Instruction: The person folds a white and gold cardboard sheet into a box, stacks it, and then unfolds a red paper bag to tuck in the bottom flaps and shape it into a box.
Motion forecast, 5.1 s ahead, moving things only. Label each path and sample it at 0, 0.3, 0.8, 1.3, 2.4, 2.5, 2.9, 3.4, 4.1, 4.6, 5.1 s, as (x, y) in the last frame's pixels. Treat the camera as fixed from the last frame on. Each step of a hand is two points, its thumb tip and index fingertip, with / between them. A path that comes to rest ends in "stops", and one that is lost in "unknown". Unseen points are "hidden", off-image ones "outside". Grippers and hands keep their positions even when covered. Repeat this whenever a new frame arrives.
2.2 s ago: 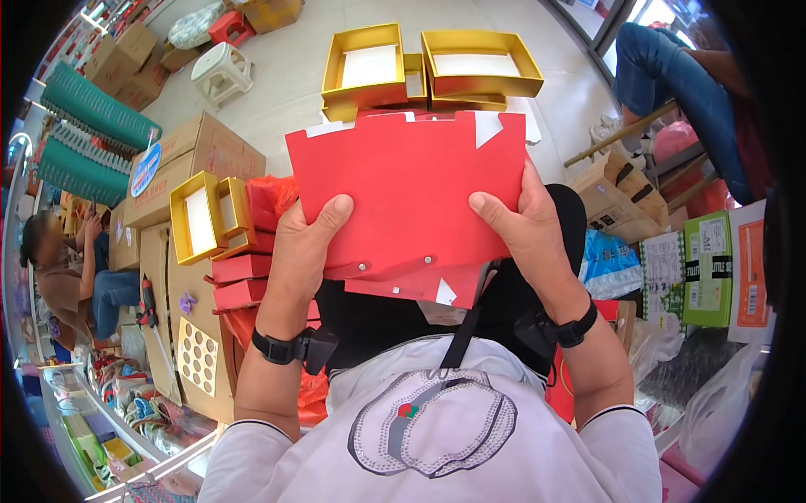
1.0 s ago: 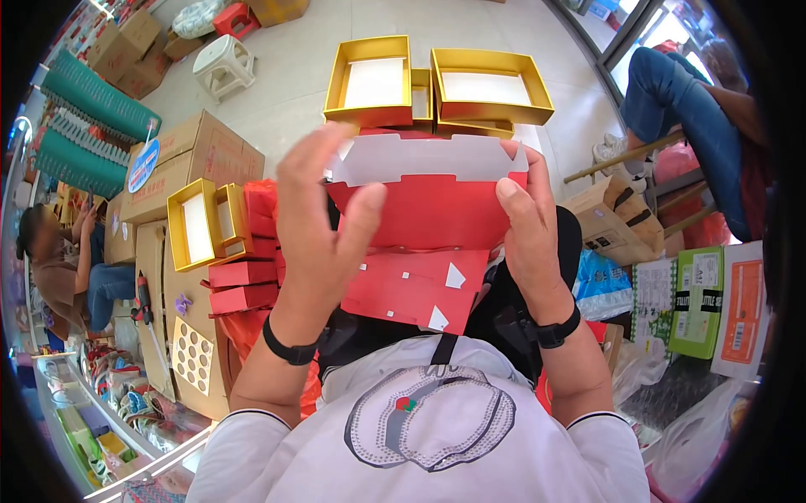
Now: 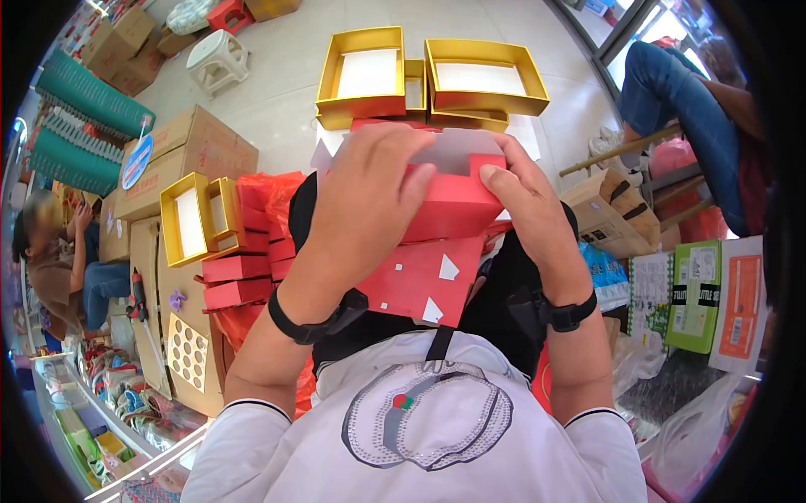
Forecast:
red gift bag box with tassel: (441, 195) (412, 193) (415, 199) (416, 196) (422, 204) (421, 196) (457, 165) (471, 187) (497, 183) (473, 193) (471, 197)
gold tray with white base: (363, 72) (363, 72) (363, 72) (363, 72) (363, 72) (363, 72) (363, 72) (363, 72) (363, 101) (367, 165) (359, 185)
left hand: (422, 164)/(418, 133) (317, 160)/(339, 132) (354, 170)/(365, 141) (343, 165)/(364, 160) (390, 255)/(361, 174) (388, 245)/(344, 161) (460, 270)/(475, 228) (312, 77)/(297, 79) (300, 102)/(304, 85) (317, 158)/(322, 125) (322, 179)/(315, 145)
right hand: (486, 166)/(474, 139) (490, 163)/(476, 139) (480, 177)/(462, 146) (485, 157)/(475, 147) (512, 145)/(481, 154) (558, 137)/(514, 136) (542, 190)/(489, 161) (539, 185)/(503, 166) (555, 182)/(520, 165) (533, 180)/(499, 165) (521, 178)/(493, 168)

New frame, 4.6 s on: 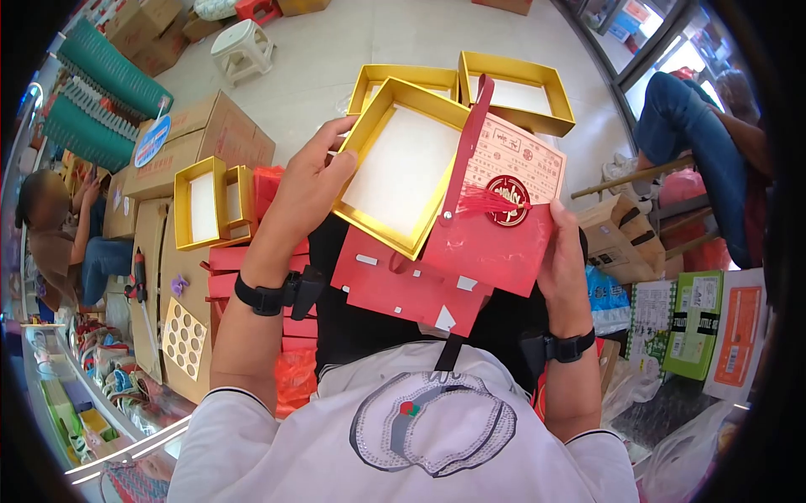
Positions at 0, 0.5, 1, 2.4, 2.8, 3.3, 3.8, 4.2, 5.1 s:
red gift bag box with tassel: (499, 205) (486, 213) (471, 217) (422, 260) (226, 379) (213, 361) (215, 338) (246, 321) (260, 308)
gold tray with white base: (401, 166) (395, 184) (382, 190) (345, 233) hidden hidden hidden hidden hidden
left hand: (352, 153)/(359, 122) (359, 173)/(351, 140) (368, 268)/(348, 243) (320, 296)/(301, 229) (279, 312)/(287, 276) (227, 343)/(176, 297) (224, 344)/(207, 310) (232, 323)/(230, 302) (246, 315)/(235, 289)
right hand: (557, 197)/(525, 180) (545, 195)/(518, 183) (535, 190)/(505, 179) (513, 207)/(483, 200) (389, 269)/(387, 235) (295, 351)/(291, 303) (299, 344)/(295, 288) (351, 326)/(342, 273) (516, 254)/(506, 239)

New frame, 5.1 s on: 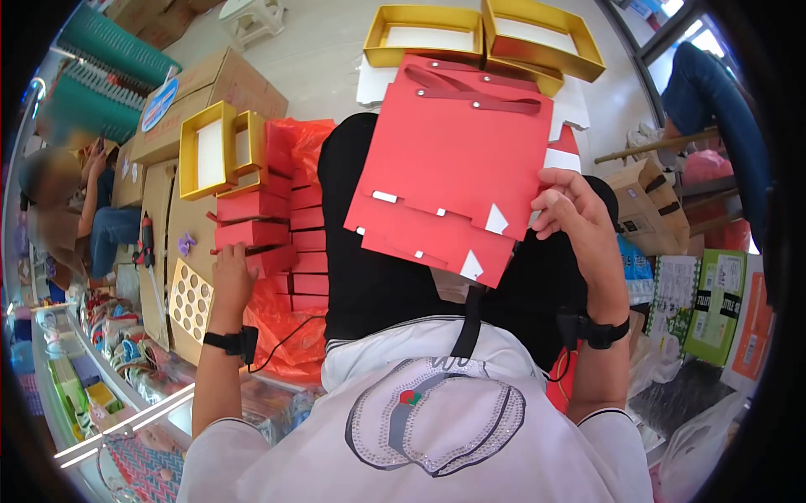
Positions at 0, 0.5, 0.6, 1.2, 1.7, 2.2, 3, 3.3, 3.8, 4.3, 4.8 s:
red gift bag box with tassel: (267, 260) (246, 262) stops
red gift bag box with tassel: (456, 148) (461, 149) (460, 150) (460, 156) (423, 117) (480, 191) (460, 189) (464, 213) (469, 212) (517, 233) (471, 142)
left hand: (253, 270)/(242, 243) (374, 165)/(366, 148) (375, 164)/(367, 146) (364, 155)/(356, 133) (385, 135)/(393, 120) (433, 153)/(417, 122) (424, 160)/(409, 137) (438, 173)/(430, 160) (442, 161)/(429, 134) (486, 232)/(472, 155) (418, 128)/(416, 113)
right hand: (551, 192)/(538, 178) (550, 190)/(537, 183) (549, 191)/(537, 183) (549, 191)/(544, 174) (500, 257)/(492, 268) (553, 162)/(540, 145) (558, 159)/(550, 125) (506, 173)/(507, 158) (507, 204)/(487, 179) (578, 171)/(567, 135) (554, 147)/(550, 120)

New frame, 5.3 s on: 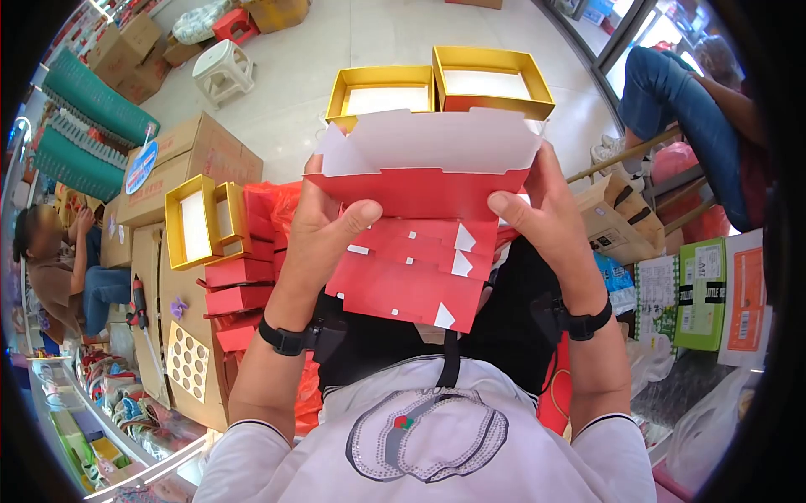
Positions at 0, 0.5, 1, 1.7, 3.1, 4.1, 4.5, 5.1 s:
red gift bag box with tassel: (426, 176) (432, 177) (434, 182) (436, 189) (437, 184) (375, 184) (390, 203) (356, 233)
left hand: (376, 194)/(350, 137) (365, 149)/(361, 127) (370, 156)/(361, 129) (374, 169)/(380, 133) (385, 170)/(385, 137) (387, 265)/(383, 236) (290, 239)/(262, 204) (173, 246)/(165, 249)
right hand: (492, 194)/(508, 130) (502, 160)/(500, 133) (517, 156)/(491, 128) (496, 171)/(476, 140) (487, 160)/(479, 149) (483, 164)/(439, 156) (445, 182)/(424, 168) (392, 189)/(371, 186)

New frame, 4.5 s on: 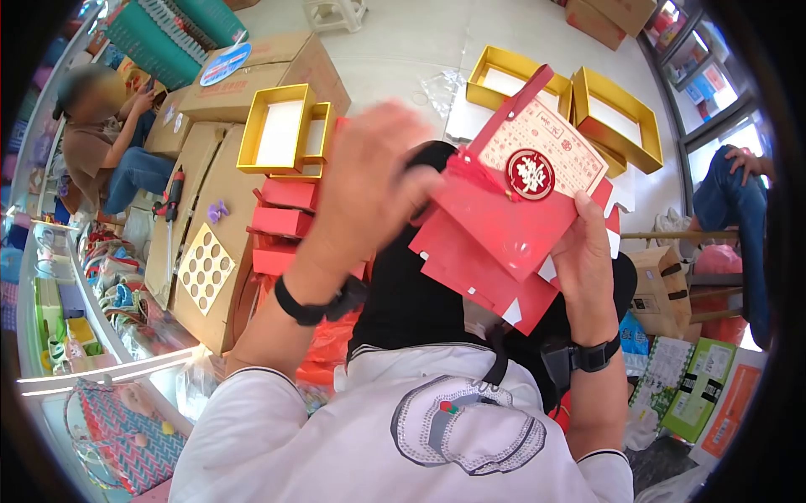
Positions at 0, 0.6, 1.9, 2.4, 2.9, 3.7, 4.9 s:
red gift bag box with tassel: (523, 186) (493, 202) (457, 210) (468, 205) (425, 210) (264, 310) (248, 278)
gold tray with white base: (276, 130) (280, 132) (343, 194) (338, 198) (323, 210) hidden hidden
left hand: (435, 178)/(427, 129) (245, 145)/(233, 145) (288, 191)/(286, 168) (312, 270)/(297, 249) (266, 268)/(282, 218) (274, 301)/(277, 278) (260, 261)/(256, 261)
right hand: (586, 190)/(560, 169) (542, 174)/(510, 163) (493, 185)/(467, 181) (505, 181)/(476, 177) (450, 212)/(440, 201) (312, 311)/(319, 274) (305, 299)/(316, 269)

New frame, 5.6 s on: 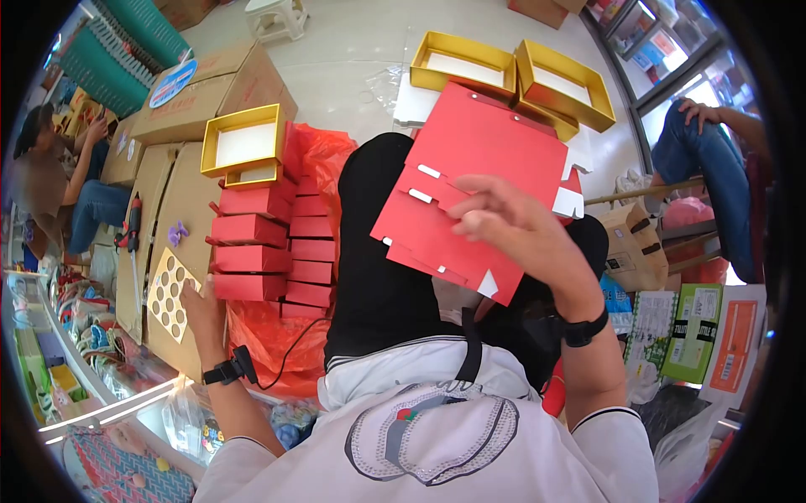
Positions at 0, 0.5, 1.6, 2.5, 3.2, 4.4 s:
flat red paper bag: (489, 151) (489, 151) (478, 113) (476, 220) (507, 158) (512, 214)
left hand: (208, 277)/(182, 278) (405, 155)/(394, 142) (397, 114)/(401, 107) (448, 132)/(452, 124) (438, 163)/(428, 121) (504, 180)/(512, 133)
right hand: (471, 214)/(459, 191) (566, 193)/(555, 186) (556, 196)/(541, 185) (572, 161)/(548, 146) (601, 149)/(589, 136) (544, 183)/(554, 160)

